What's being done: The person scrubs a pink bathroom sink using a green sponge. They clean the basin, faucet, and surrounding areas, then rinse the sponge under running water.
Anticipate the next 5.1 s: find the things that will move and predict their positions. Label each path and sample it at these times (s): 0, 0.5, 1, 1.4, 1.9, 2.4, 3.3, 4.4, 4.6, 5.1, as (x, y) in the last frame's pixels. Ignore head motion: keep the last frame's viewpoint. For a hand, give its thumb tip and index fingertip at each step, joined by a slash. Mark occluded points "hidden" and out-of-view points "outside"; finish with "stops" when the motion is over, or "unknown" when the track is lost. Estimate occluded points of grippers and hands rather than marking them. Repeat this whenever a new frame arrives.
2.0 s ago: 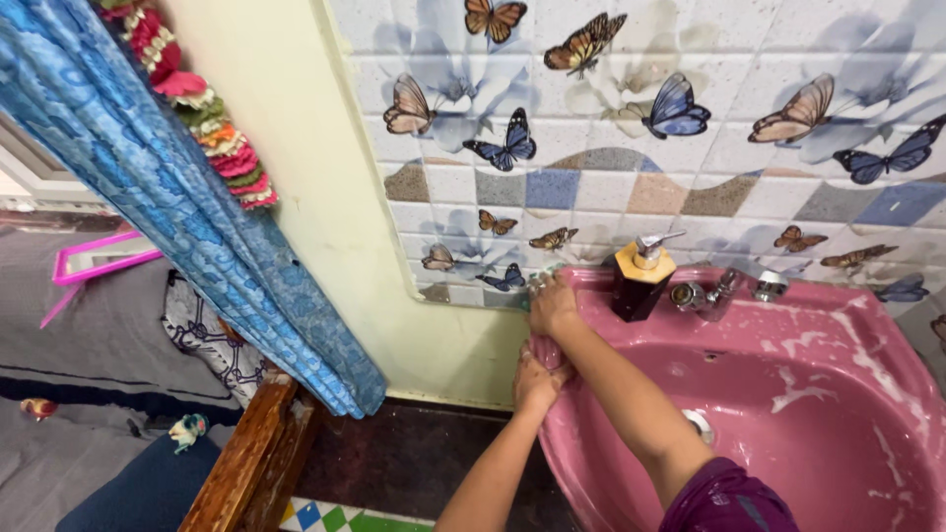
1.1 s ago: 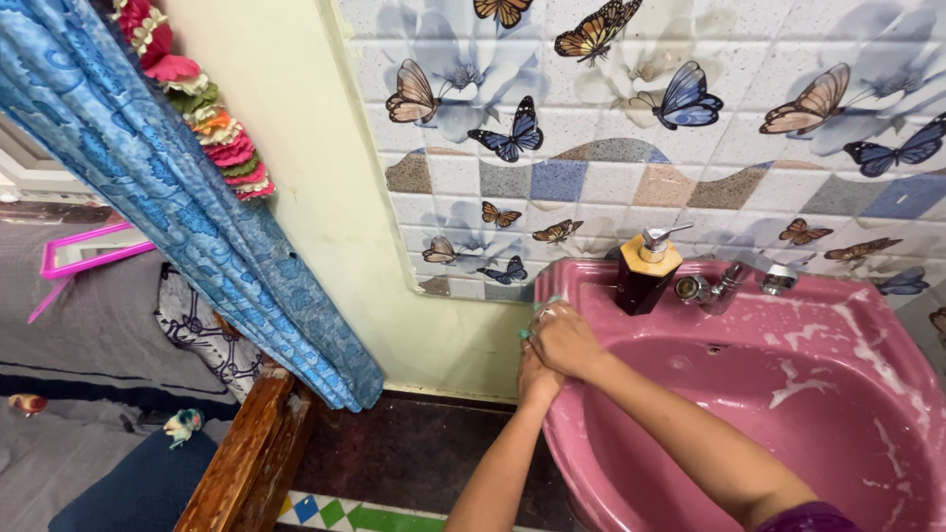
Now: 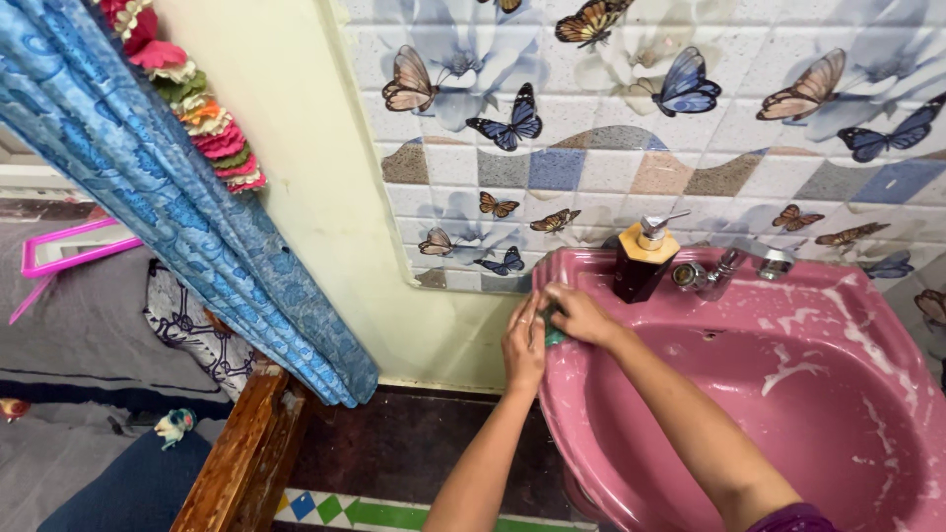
green sponge: (551, 325) (558, 303) (561, 300) (555, 274) (553, 269) (556, 325) (587, 296) hidden hidden (656, 261)
black and yellow soap dispenser: (643, 260) (643, 260) (643, 260) (643, 260) (643, 260) (643, 260) (643, 260) (631, 254) (578, 252) (559, 294)
left hand: (543, 320)/(531, 292) (584, 332)/(558, 296) (580, 328)/(572, 293) (580, 307)/(552, 265) (582, 303)/(551, 255) (583, 353)/(556, 313) (559, 339)/(532, 297) (644, 256)/(591, 219) (594, 255)/(533, 222) (582, 304)/(508, 277)
right hand: (554, 313)/(547, 301) (583, 290)/(576, 274) (591, 285)/(583, 281) (590, 287)/(585, 287) (594, 283)/(587, 284) (589, 287)/(589, 276) (551, 330)/(575, 280) (550, 335)/(570, 296) (554, 339)/(560, 290) (597, 282)/(639, 251)

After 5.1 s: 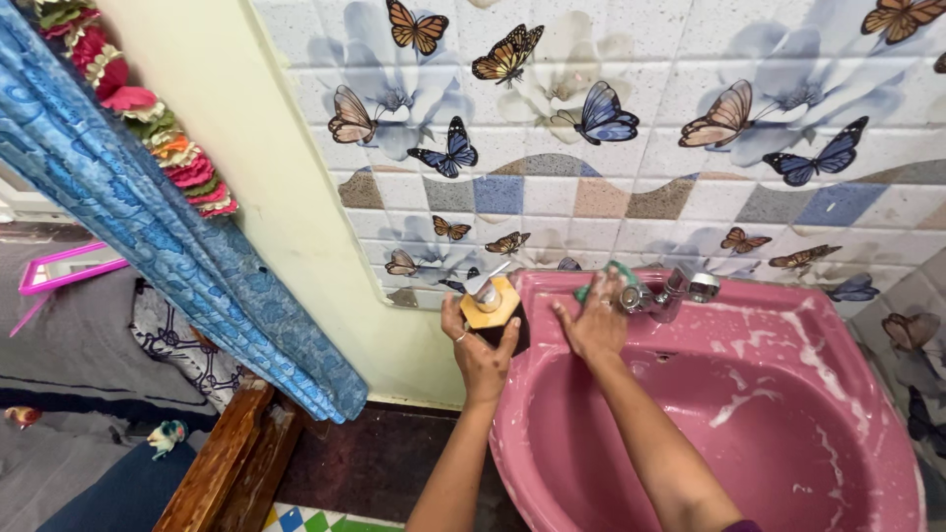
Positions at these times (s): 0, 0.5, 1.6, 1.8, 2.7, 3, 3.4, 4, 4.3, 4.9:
green sponge: (609, 282) (566, 282) (637, 275) (638, 276) (615, 289) (601, 298) (590, 334) (551, 331) (545, 313) (580, 305)
left hand: (519, 323)/(448, 296) (536, 334)/(464, 302) (532, 331)/(481, 304) stops
right hand: (551, 303)/(595, 272) (546, 316)/(552, 279) (622, 268)/(675, 273) (627, 270)/(681, 276) (587, 283)/(642, 286) (574, 297)/(628, 286) (577, 360)/(579, 344) (552, 359)/(543, 336) (544, 339)/(544, 325) (568, 318)/(568, 307)

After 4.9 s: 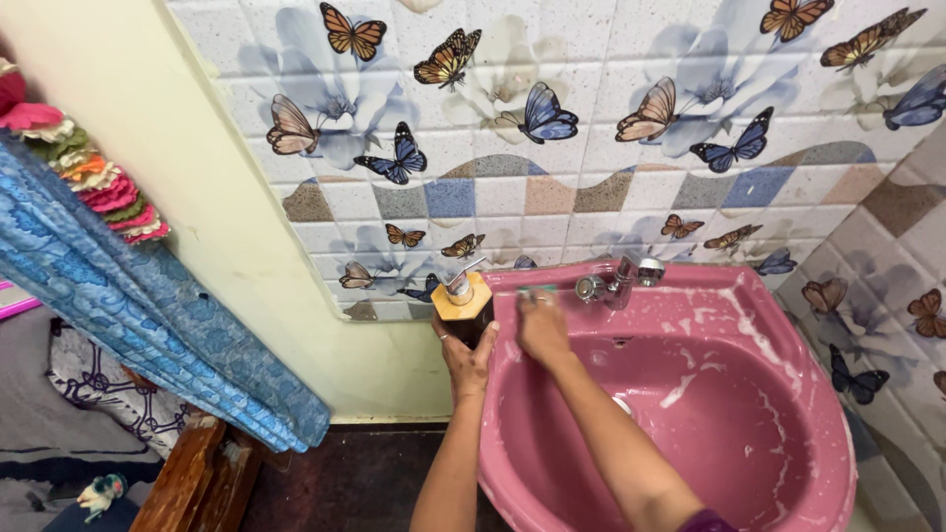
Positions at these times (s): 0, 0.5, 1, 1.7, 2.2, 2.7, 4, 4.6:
green sponge: (538, 294) (530, 297) (510, 332) (573, 309) (539, 326) (577, 322) hidden hidden
black and yellow soap dispenser: (464, 307) (463, 308) (463, 304) (465, 306) (466, 306) (464, 306) (531, 283) (531, 283)
left hand: (496, 325)/(440, 301) (496, 325)/(441, 303) (496, 323)/(442, 300) (495, 326)/(441, 303) (498, 325)/(444, 301) (497, 323)/(447, 303) (555, 328)/(500, 302) (529, 371)/(509, 329)
right hand: (528, 308)/(526, 297) (511, 317)/(517, 298) (516, 355)/(503, 342) (559, 313)/(578, 302) (531, 361)/(539, 320) (549, 349)/(573, 303) (645, 263)/(613, 277) (617, 302)/(624, 297)

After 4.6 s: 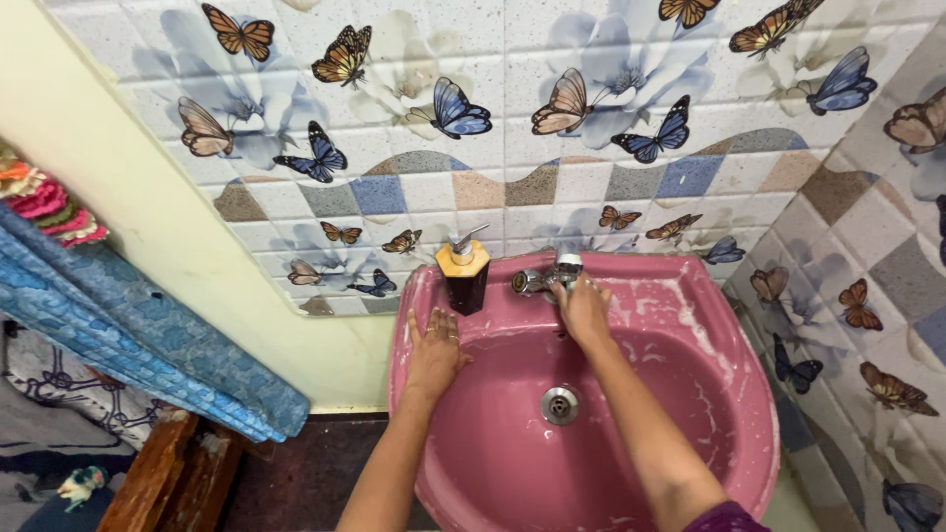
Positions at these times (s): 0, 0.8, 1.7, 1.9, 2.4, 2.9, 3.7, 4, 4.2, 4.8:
green sponge: hidden (581, 293) (564, 245) (569, 245) (577, 243) (567, 241) (589, 274) (593, 282) (636, 271) (580, 289)
left hand: (470, 357)/(450, 316) (471, 355)/(452, 314) (542, 257)/(546, 249) (548, 265)/(550, 261) (545, 268)/(548, 257) (544, 274)/(548, 259) (540, 300)/(509, 261) (487, 345)/(496, 313) (453, 356)/(472, 324) (443, 361)/(471, 323)
right hand: (559, 287)/(568, 282) (594, 285)/(583, 278) (583, 258)/(583, 250) (582, 264)/(579, 253) (580, 262)/(574, 252) (581, 260)/(579, 247) (597, 289)/(604, 257) (592, 301)/(603, 280) (634, 275)/(645, 263) (561, 312)/(582, 290)

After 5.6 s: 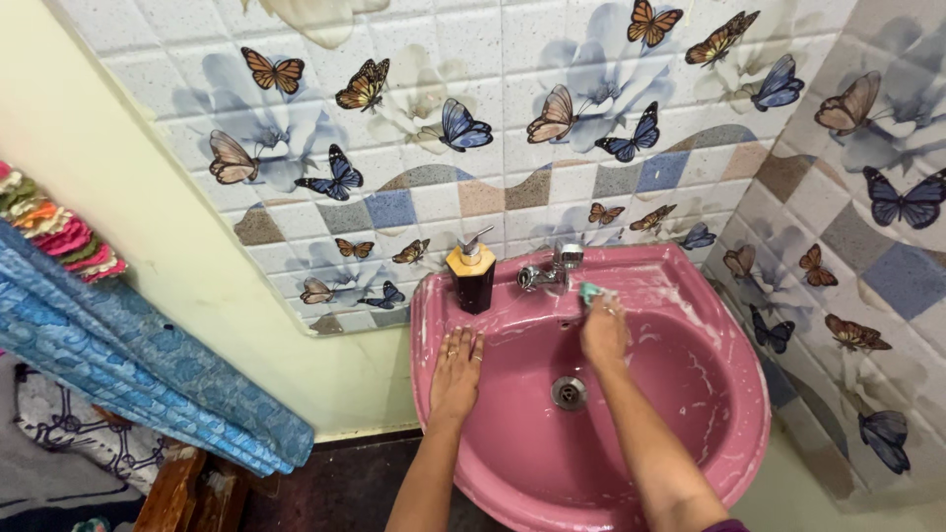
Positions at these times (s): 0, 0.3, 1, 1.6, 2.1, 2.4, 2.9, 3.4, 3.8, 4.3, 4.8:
green sponge: (593, 296) (559, 277) (522, 272) (522, 280) (573, 306) (574, 281) (558, 265) (557, 277) (563, 246) (562, 243) (569, 252)
right hand: (594, 309)/(595, 304) (558, 289)/(557, 282) (530, 293)/(514, 278) (525, 291)/(526, 268) (596, 317)/(574, 295) (580, 265)/(572, 263) (577, 246)/(557, 251) (560, 280)/(567, 270) (564, 260)/(571, 238) (553, 257)/(559, 237) (567, 262)/(559, 243)

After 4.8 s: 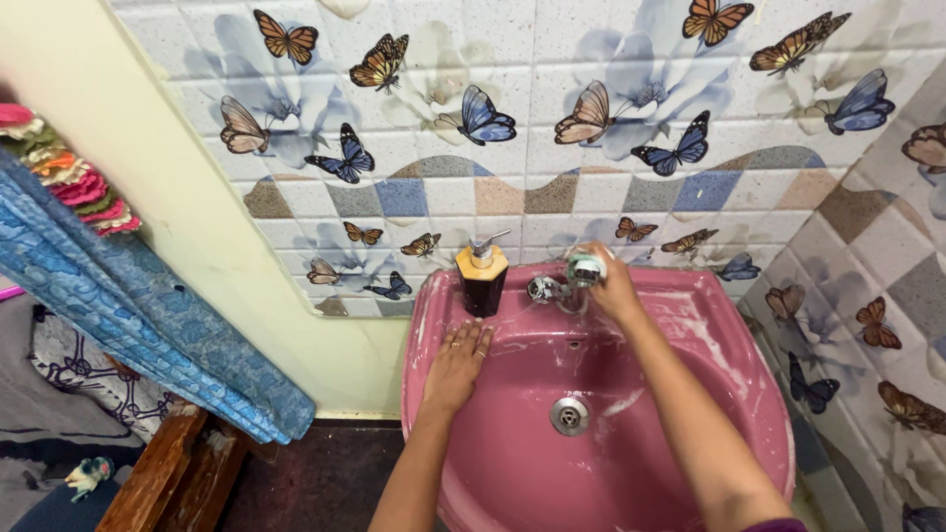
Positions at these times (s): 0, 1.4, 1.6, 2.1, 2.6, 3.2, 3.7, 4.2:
green sponge: (584, 263) (602, 280) (564, 271) (567, 266) (637, 294) (575, 326) (646, 316) (676, 324)
left hand: (462, 367)/(488, 327) (459, 378)/(482, 341) (464, 379)/(487, 344) stops
right hand: (581, 274)/(574, 252) (610, 263)/(595, 264) (600, 245)/(563, 256) (599, 247)/(577, 256) (639, 284)/(638, 280) (580, 341)/(572, 328) (664, 313)/(670, 299) (690, 317)/(692, 304)

